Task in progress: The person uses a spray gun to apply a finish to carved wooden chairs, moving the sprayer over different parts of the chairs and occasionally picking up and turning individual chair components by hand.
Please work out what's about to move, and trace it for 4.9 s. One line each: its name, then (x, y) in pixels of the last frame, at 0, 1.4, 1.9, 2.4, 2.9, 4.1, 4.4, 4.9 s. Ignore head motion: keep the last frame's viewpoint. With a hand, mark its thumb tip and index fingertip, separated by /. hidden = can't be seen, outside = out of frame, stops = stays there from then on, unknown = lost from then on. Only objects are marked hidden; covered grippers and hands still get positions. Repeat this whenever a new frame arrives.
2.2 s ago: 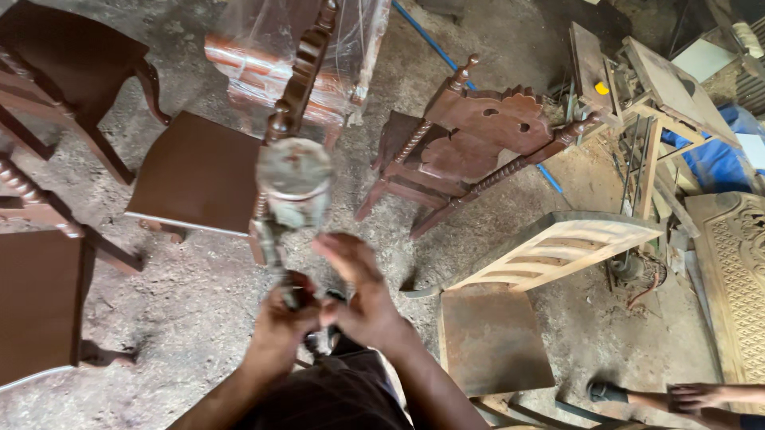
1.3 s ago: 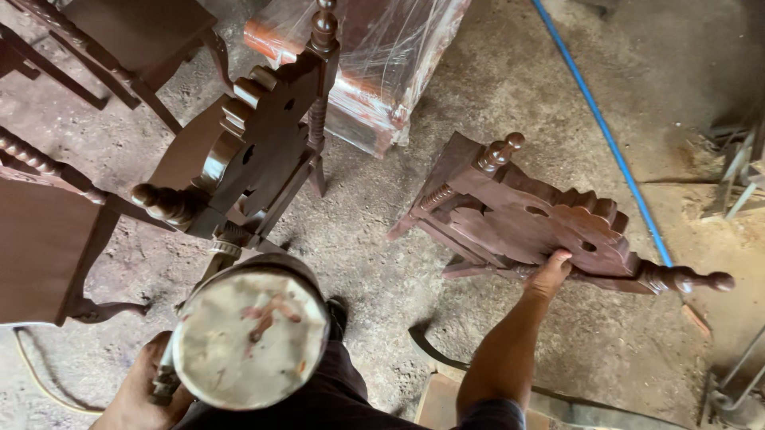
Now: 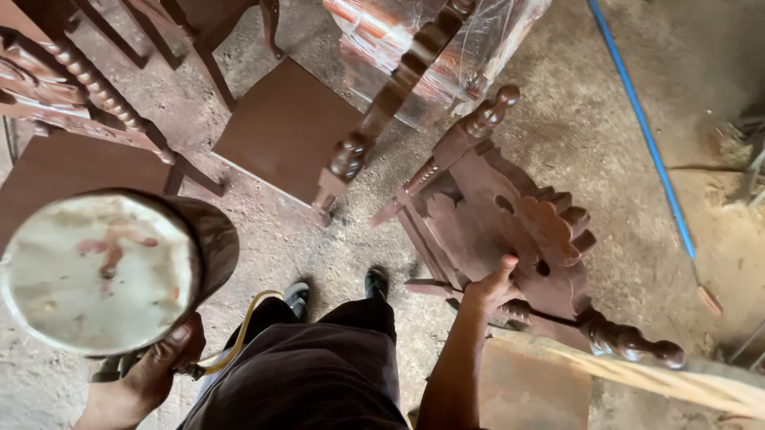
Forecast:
metal spray gun with paint cup: (132, 281) outside outside outside outside outside outside outside
carved brown wooden chair: (490, 227) outside outside outside outside outside outside outside
yellow air hose: (253, 305) outside outside outside outside outside outside outside
left hand: (183, 326)/(185, 347) outside outside outside outside outside outside outside
right hand: (514, 261)/(522, 265) outside outside outside outside outside outside outside

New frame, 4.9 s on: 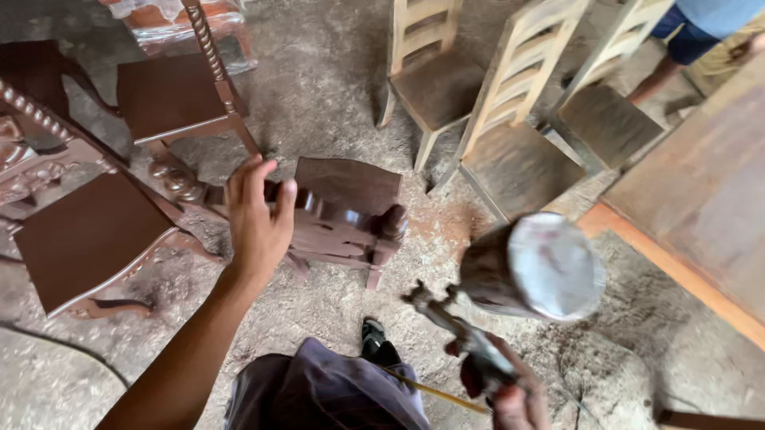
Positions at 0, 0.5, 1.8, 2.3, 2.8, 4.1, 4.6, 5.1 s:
metal spray gun with paint cup: (493, 284) (599, 179) (384, 207) (360, 198) (424, 186) (402, 218) (277, 200) (377, 244)
carved brown wooden chair: (329, 227) (350, 223) (370, 159) (371, 161) (377, 165) (288, 222) (227, 231) (250, 210)
yellow air hose: (418, 386) (379, 331) (367, 287) (382, 266) (381, 305) (299, 334) (236, 350) (233, 307)
left hand: (292, 180)/(272, 161) (490, 309)/(497, 294) (371, 204)/(370, 210) (383, 213)/(380, 221) (373, 214)/(370, 220) (334, 196)/(320, 156) (205, 192)/(206, 172) (229, 145)/(219, 133)
right hand: (511, 384)/(467, 337) (601, 282)/(550, 222) (397, 229)/(397, 232) (377, 212)/(375, 221) (427, 207)/(428, 214) (395, 301)/(391, 283) (269, 279)/(289, 251) (352, 316)/(349, 309)

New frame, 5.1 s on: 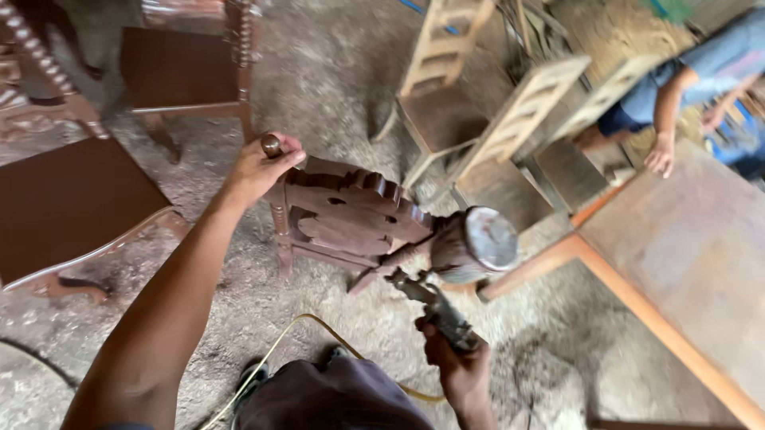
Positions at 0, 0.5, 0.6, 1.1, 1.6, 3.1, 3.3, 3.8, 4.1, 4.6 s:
metal spray gun with paint cup: (452, 260) (551, 337) (578, 362) (562, 347) (528, 330) (519, 285) (429, 292) (389, 283) (372, 269) (403, 269)
carved brown wooden chair: (347, 221) (362, 231) (365, 233) (359, 210) (370, 215) (368, 222) stops
yellow air hose: (306, 315) (331, 315) (332, 312) (347, 300) (322, 307) (274, 381) (271, 374) (274, 380) (276, 382) (269, 388)
left hand: (305, 157)/(290, 143) (312, 203)/(299, 191) (316, 187)/(306, 178) (283, 150)/(276, 144) (338, 173)/(326, 163) (244, 392)/(229, 387) (246, 377)/(233, 377) (259, 382)/(245, 384) (260, 386)/(251, 384) (252, 394)/(242, 396)
right hand: (429, 326)/(422, 320) (503, 373)/(506, 360) (523, 388)/(525, 371) (517, 381)/(515, 367) (474, 372)/(480, 357) (503, 350)/(476, 320) (413, 344)/(406, 334) (372, 317)/(370, 319) (361, 303)/(362, 304) (383, 299)/(379, 304)

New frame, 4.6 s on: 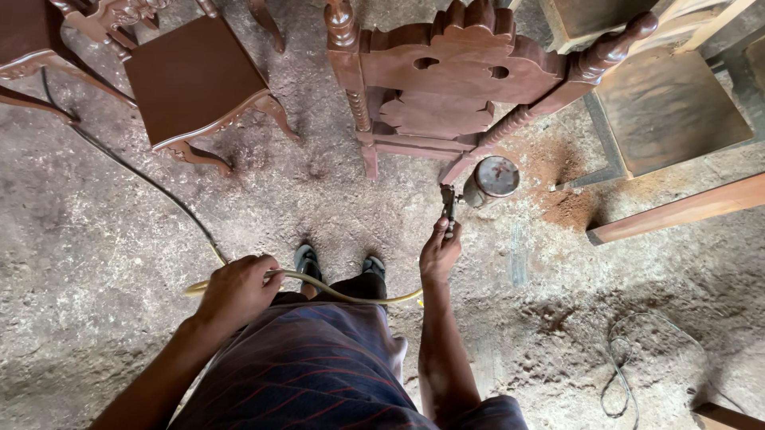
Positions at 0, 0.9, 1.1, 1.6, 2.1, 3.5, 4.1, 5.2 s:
metal spray gun with paint cup: (477, 191) (440, 198) (419, 193) (382, 242) (347, 221) (393, 199) (407, 204) (416, 188)
yellow air hose: (299, 276) (279, 278) (282, 267) (255, 222) (309, 177) (353, 183) (357, 197) (305, 157)
left hand: (281, 276)/(273, 275) (260, 277)/(253, 276) (263, 261)/(256, 259) (289, 247)/(286, 243) (325, 261)/(325, 257) (388, 241)/(388, 235) (396, 238)/(392, 221) (365, 203)/(362, 200)
right hand: (442, 219)/(439, 225) (411, 228)/(409, 233) (399, 231)/(400, 235) (358, 265)/(374, 255) (335, 257)/(347, 244) (384, 236)/(388, 223) (391, 239)/(395, 228) (401, 219)/(410, 212)

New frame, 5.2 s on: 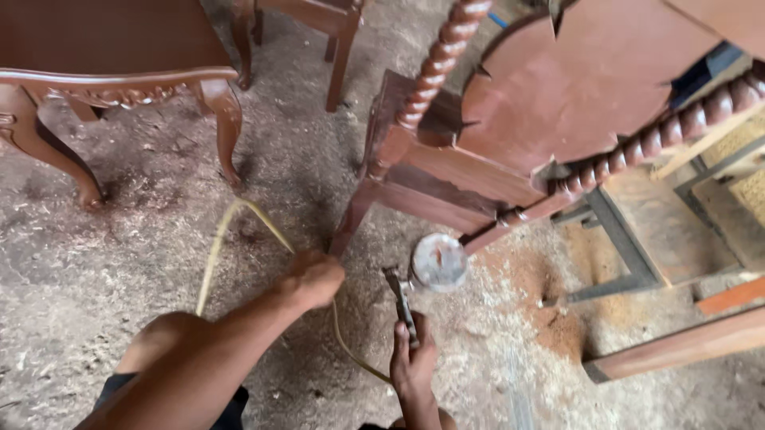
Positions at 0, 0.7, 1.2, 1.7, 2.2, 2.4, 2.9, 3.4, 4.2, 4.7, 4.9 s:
metal spray gun with paint cup: (424, 275) (386, 288) (445, 300) (506, 320) (421, 305) (474, 319) (470, 318) (486, 317) (458, 332) (527, 339) (501, 337)
yellow air hose: (253, 208) (257, 217) (264, 220) (278, 221) (289, 228) (288, 228) (295, 235) (297, 242) (299, 259) stops
left hand: (330, 297)/(325, 291) (332, 299)/(328, 292) (324, 291)/(322, 284) (325, 294)/(325, 287) (328, 297)/(325, 290) (326, 298)/(324, 294) (335, 300)/(334, 302) (342, 305)/(340, 307) (343, 337)/(342, 331) (342, 327)/(338, 327) (341, 326)/(338, 325)
right hand: (401, 321)/(405, 313) (379, 325)/(387, 321) (413, 347)/(420, 325) (461, 353)/(454, 350) (399, 355)/(402, 342) (433, 351)/(432, 352) (435, 355)/(439, 351) (444, 341)/(457, 342) (426, 354)/(429, 363) (481, 366)/(479, 362) (464, 356)/(458, 363)

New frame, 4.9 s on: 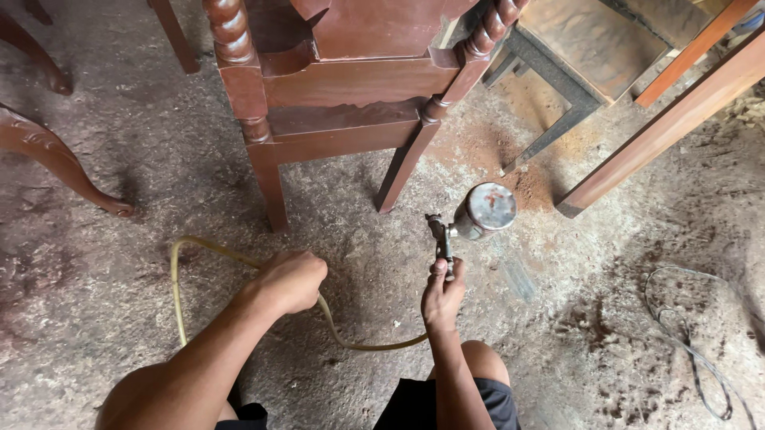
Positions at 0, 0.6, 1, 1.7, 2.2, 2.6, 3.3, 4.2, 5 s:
metal spray gun with paint cup: (471, 223) (409, 231) (381, 226) (356, 224) (412, 212) (508, 216) (382, 221) (496, 71) (539, 176)
yellow air hose: (225, 250) (214, 254) (190, 261) (146, 279) (192, 259) (205, 262) (190, 241) (205, 221) (205, 227)
left hand: (308, 291)/(305, 291) (304, 298)/(299, 296) (277, 298)/(274, 298) (223, 304)/(236, 293) (273, 291)/(273, 287) (295, 294)/(289, 294) (270, 279)/(272, 276) (319, 228)/(312, 230) (319, 235)/(312, 234)
right hand: (440, 259)/(440, 262) (392, 255)/(405, 267) (384, 254)/(377, 266) (361, 234)/(342, 258) (391, 247)/(388, 256) (463, 266)/(465, 257) (385, 315)/(383, 291) (497, 196)/(450, 203) (515, 265)/(486, 247)

